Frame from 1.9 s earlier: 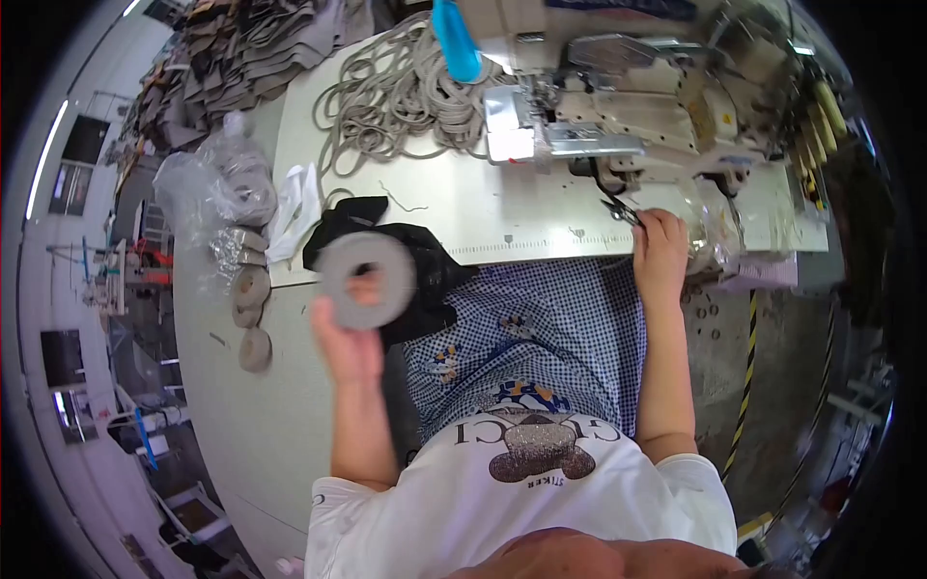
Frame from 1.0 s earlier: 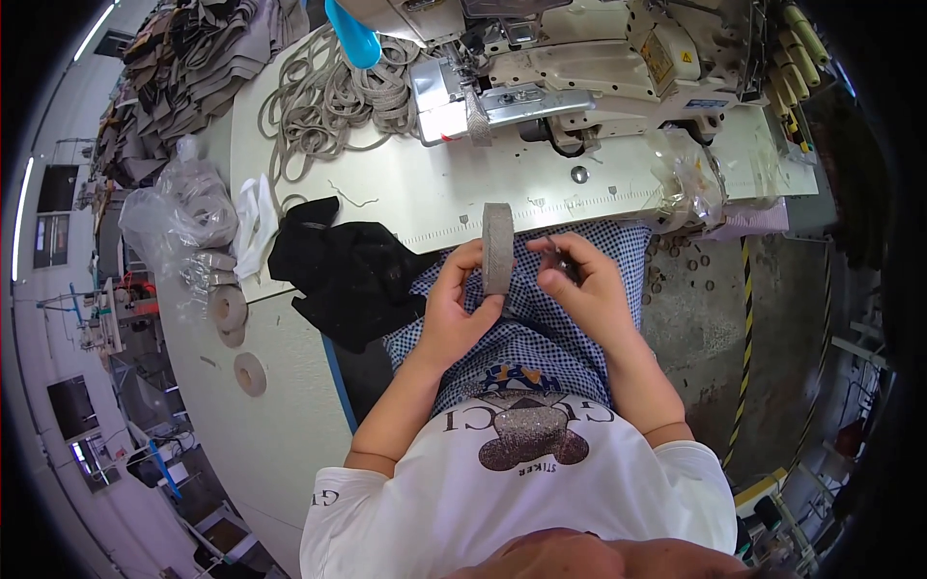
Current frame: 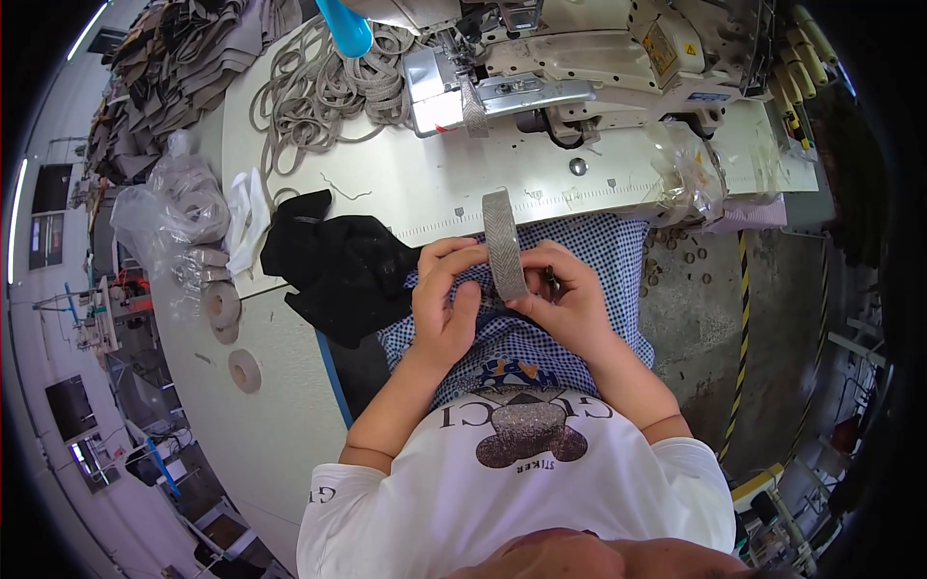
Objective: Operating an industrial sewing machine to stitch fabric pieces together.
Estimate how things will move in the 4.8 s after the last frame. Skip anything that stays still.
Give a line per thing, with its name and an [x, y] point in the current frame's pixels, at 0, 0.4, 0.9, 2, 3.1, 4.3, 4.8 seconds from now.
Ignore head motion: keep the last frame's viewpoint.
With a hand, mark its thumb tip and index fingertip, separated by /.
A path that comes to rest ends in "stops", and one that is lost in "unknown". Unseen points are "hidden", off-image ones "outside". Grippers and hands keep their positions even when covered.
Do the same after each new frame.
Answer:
metal thread snips: [549, 285] [548, 291] [543, 309] [561, 273] [552, 276] [530, 288] [534, 280]
left hand: [483, 285]/[485, 258] [496, 304]/[502, 261] [488, 309]/[505, 269] [502, 306]/[489, 268] [502, 310]/[492, 270] [515, 299]/[491, 276] [514, 300]/[495, 275]
right hand: [512, 306]/[513, 269] [511, 298]/[512, 269] [530, 291]/[518, 273] [549, 292]/[566, 239] [545, 291]/[558, 250] [524, 304]/[548, 272] [528, 296]/[549, 269]

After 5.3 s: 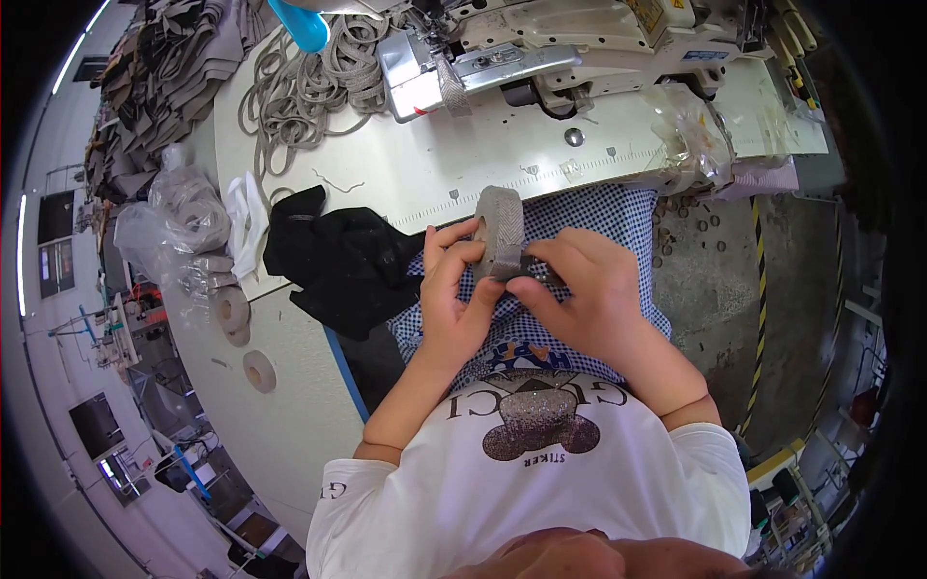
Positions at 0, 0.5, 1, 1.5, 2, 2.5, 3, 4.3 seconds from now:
roll of gray fabric tape: [498, 233] [496, 231] [498, 228] [498, 229] [500, 228] [492, 228] [492, 227] [381, 192]
metal thread snips: [530, 268] [531, 264] [529, 270] [544, 270] [565, 255] [547, 251] [532, 297] [512, 350]
left hand: [508, 279]/[489, 255] [509, 282]/[489, 255] [511, 279]/[489, 251] [510, 275]/[489, 246] [517, 279]/[491, 243] [524, 282]/[489, 247] [512, 270]/[482, 244] [333, 211]/[368, 183]
right hand: [520, 282]/[541, 253] [524, 279]/[544, 260] [523, 273]/[542, 262] [527, 271]/[541, 264] [535, 262]/[542, 239] [544, 258]/[538, 236] [535, 265]/[539, 262] [522, 324]/[509, 319]

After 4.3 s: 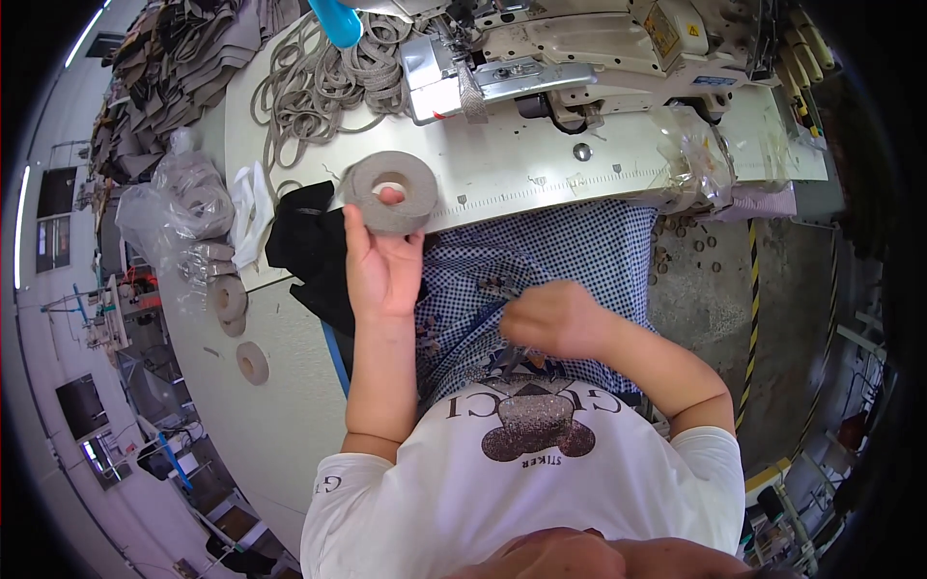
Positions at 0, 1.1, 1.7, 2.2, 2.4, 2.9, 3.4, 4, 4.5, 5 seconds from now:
roll of gray fabric tape: [391, 193] [466, 215] [475, 217] [480, 207] [485, 210] [481, 212] [481, 213] [484, 209] [489, 213] [506, 223]
metal thread snips: [510, 355] [512, 233] [529, 221] [545, 213] [543, 215] [532, 214] [532, 215] [524, 251] [524, 265] [564, 244]
left hand: [342, 207]/[378, 182] [495, 250]/[469, 219] [518, 257]/[487, 230] [516, 244]/[486, 223] [518, 250]/[488, 229] [502, 246]/[487, 231] [511, 254]/[480, 232] [490, 238]/[487, 215] [488, 235]/[492, 214] [484, 226]/[505, 211]
right hand: [521, 330]/[508, 325] [497, 247]/[491, 268] [508, 240]/[504, 251] [517, 229]/[515, 244] [516, 233]/[520, 248] [511, 241]/[522, 246] [511, 243]/[517, 248] [501, 256]/[504, 229] [516, 260]/[500, 235] [531, 245]/[526, 235]

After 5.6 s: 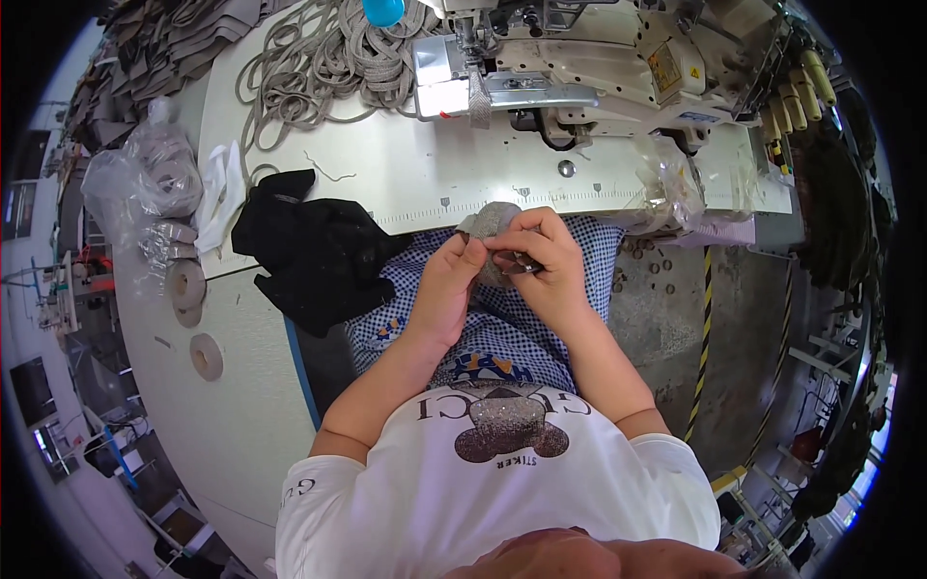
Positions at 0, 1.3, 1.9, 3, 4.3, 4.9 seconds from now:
roll of gray fabric tape: [492, 236] [493, 228] [403, 210] [310, 266] [401, 188] [401, 188]
metal thread snips: [524, 262] [542, 287] [563, 312] [703, 270] [751, 353] [801, 313]
clear adhesive tape strip: hidden hidden [526, 272] [659, 252] [654, 256] [660, 272]
left hand: [476, 238]/[493, 245] [457, 220]/[490, 218] [355, 196]/[388, 201] [302, 237]/[299, 261] [535, 223]/[546, 194] [523, 290]/[534, 269]
right hand: [505, 261]/[495, 243] [510, 272]/[523, 276] [571, 304]/[564, 293] [718, 273]/[717, 257] [741, 310]/[740, 302] [781, 281]/[784, 269]

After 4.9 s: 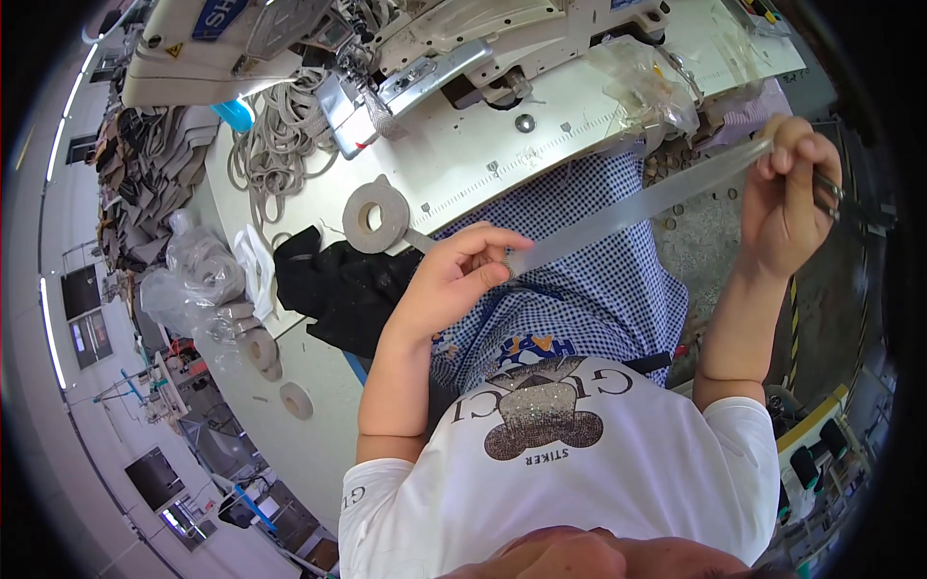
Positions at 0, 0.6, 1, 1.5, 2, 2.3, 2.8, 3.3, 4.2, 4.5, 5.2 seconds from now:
metal thread snips: [844, 203] [748, 117] [751, 149] [657, 191] [524, 253] [544, 256] [524, 248] [531, 247] [559, 289] [666, 153] [695, 92]
clear adhesive tape strip: [640, 206] [599, 186] [604, 198] [518, 205] [517, 227] [519, 237] [530, 231] [529, 258] [540, 244] [605, 208] hidden
left hand: [513, 271]/[520, 246] [513, 278]/[524, 268] [496, 266]/[512, 261] [505, 247]/[511, 232] [512, 252]/[518, 232] [512, 251]/[517, 232] [515, 252]/[521, 230] [516, 256]/[519, 235] [480, 246]/[479, 220] [476, 249]/[474, 224] [497, 250]/[494, 223]
right hand: [804, 162]/[801, 145] [713, 95]/[701, 75] [725, 137]/[707, 123] [621, 242]/[600, 241] [546, 262]/[541, 275] [559, 262]/[557, 278] [545, 260]/[548, 272] [543, 257]/[550, 264] [561, 294]/[549, 290] [637, 154]/[634, 151] [691, 94]/[710, 86]

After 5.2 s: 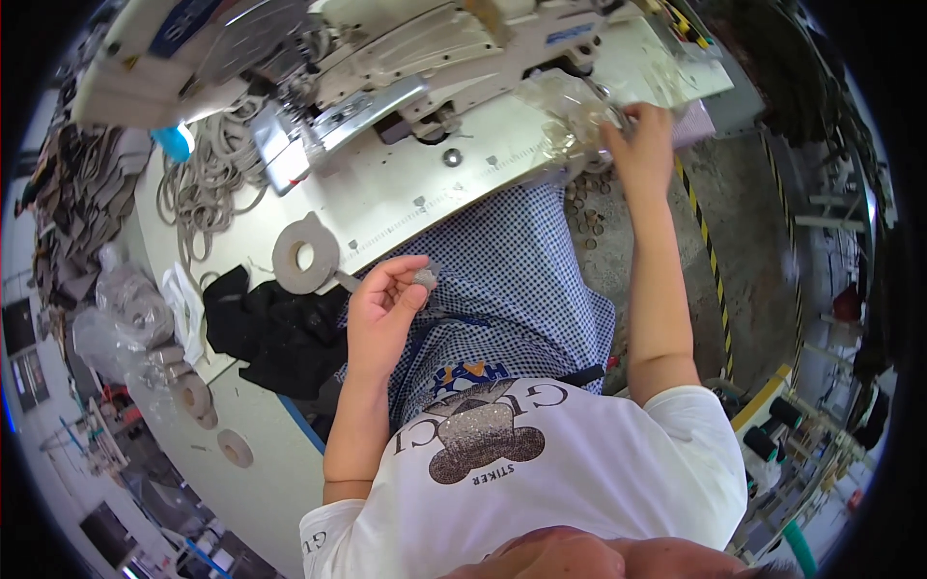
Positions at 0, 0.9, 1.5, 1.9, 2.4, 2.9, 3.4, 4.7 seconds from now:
roll of gray fabric tape: [306, 256] [306, 256] [306, 256] [306, 256] [306, 256] [306, 256] [306, 256] [613, 271]
metal thread snips: [620, 120] [465, 177] stops
left hand: [427, 285]/[422, 258] [383, 217]/[346, 191] [303, 177]/[362, 162] [307, 175]/[362, 160] [339, 170]/[372, 164] [327, 166]/[367, 163] [334, 176]/[369, 173] [505, 307]/[517, 258]
right hand: [616, 122]/[635, 113] [383, 200]/[375, 206] [365, 183]/[366, 185] [364, 182]/[367, 182] [364, 189]/[367, 186] [372, 194]/[371, 188] [376, 213]/[374, 207] [639, 269]/[625, 253]

